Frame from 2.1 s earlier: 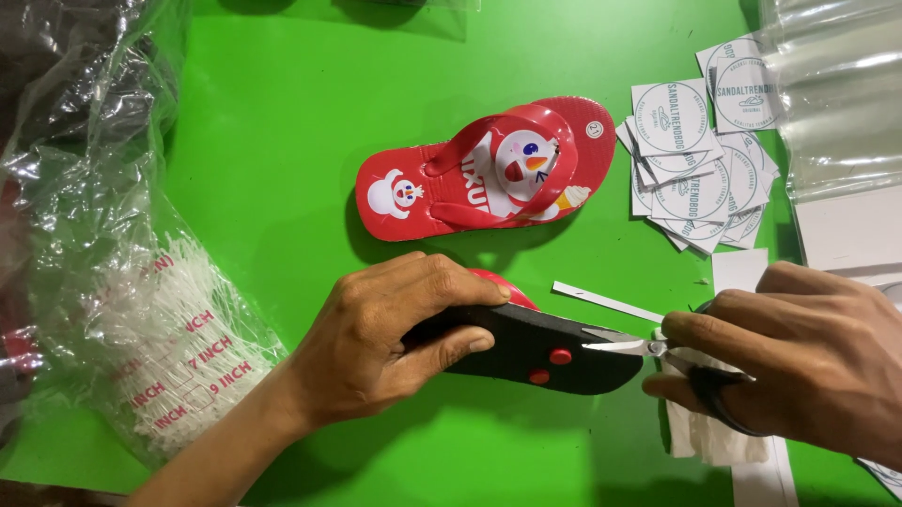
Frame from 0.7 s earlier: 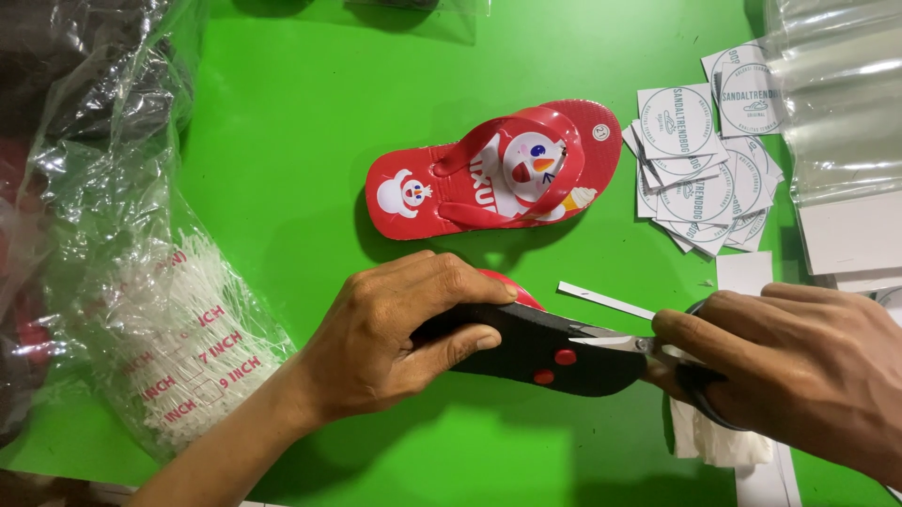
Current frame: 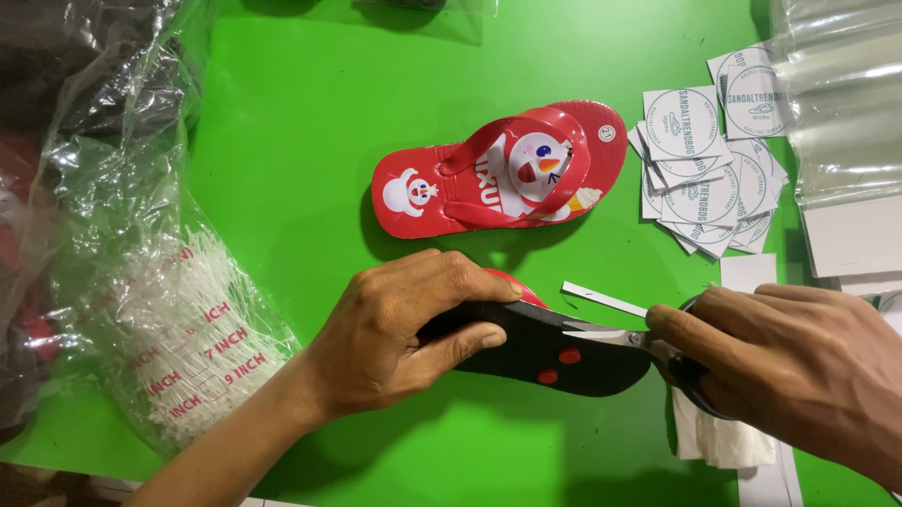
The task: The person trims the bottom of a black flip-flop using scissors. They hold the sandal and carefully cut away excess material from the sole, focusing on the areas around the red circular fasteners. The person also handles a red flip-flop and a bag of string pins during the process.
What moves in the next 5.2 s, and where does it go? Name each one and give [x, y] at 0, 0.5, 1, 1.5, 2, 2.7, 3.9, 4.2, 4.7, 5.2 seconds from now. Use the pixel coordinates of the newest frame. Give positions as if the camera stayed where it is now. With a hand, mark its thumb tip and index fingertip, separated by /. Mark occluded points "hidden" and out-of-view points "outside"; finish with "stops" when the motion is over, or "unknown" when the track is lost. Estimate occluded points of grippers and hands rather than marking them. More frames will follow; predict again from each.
black-soled flip-flop with red strap: [526, 345] [525, 345] [526, 344] [524, 345] [526, 346] [524, 346] [543, 304] [581, 245] [561, 248] [541, 419]
black-handled scissors: [644, 342] [636, 341] [628, 335] [629, 336] [629, 335] [626, 327] [728, 304] [692, 263] [619, 283] [604, 413]
left hand: [501, 333]/[512, 297] [505, 332]/[512, 297] [503, 332]/[514, 297] [503, 331]/[518, 296] [503, 332]/[518, 294] [503, 330]/[514, 296] [475, 314]/[476, 266] [502, 354]/[486, 273] [523, 490]/[523, 272] [480, 364]/[482, 334]
right hand: [671, 353]/[658, 317] [668, 355]/[647, 315] [669, 353]/[639, 318] [670, 355]/[644, 312] [670, 352]/[645, 316] [671, 344]/[638, 307] [685, 345]/[685, 287] [619, 321]/[619, 224] [542, 390]/[532, 221] outside/[507, 313]

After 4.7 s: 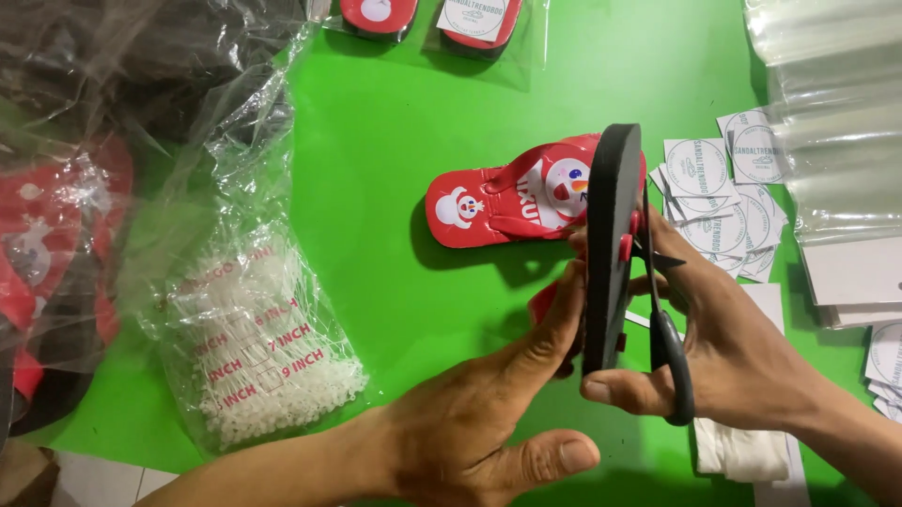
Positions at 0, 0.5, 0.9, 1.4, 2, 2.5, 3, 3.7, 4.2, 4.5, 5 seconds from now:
black-soled flip-flop with red strap: [609, 253] [589, 402] [547, 316] [550, 327] stops
black-handled scissors: [654, 289] [644, 399] [715, 327] [693, 368] [694, 366] [692, 368] [691, 365] [689, 367] [681, 365] [682, 364] [672, 361]
left hand: [587, 448]/[579, 270] [533, 353]/[540, 323] [499, 320]/[485, 279] [514, 348]/[510, 294] [513, 339]/[514, 300] stops
right hand: [586, 380]/[574, 236] [673, 497]/[546, 318] [694, 378]/[683, 283] [700, 422]/[693, 331] [709, 412]/[692, 329] [703, 418]/[685, 339] [692, 407]/[684, 337] [693, 405]/[685, 341] [685, 404]/[679, 339] [692, 405]/[676, 336] [679, 403]/[670, 335]

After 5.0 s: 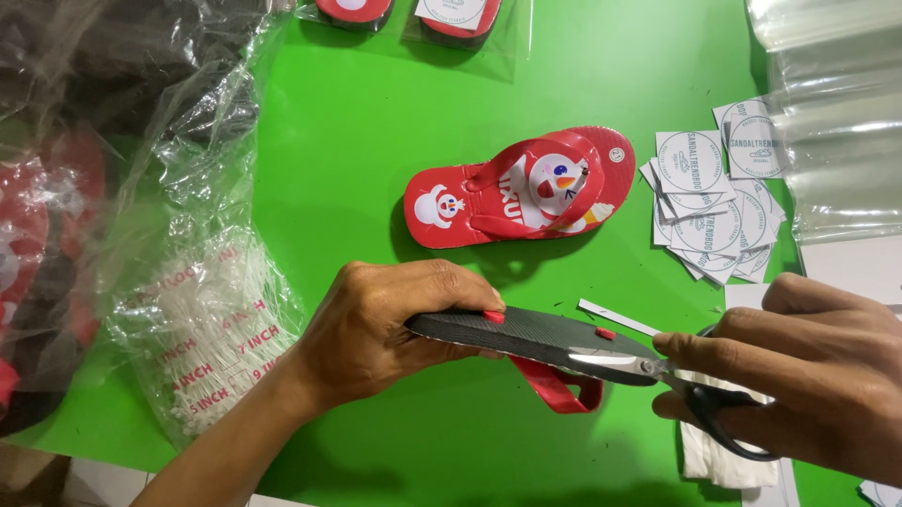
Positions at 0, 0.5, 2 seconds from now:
black-handled scissors: [660, 370] [649, 364] [644, 357]
right hand: [666, 414]/[658, 344] [655, 411]/[646, 339] [644, 411]/[639, 345]

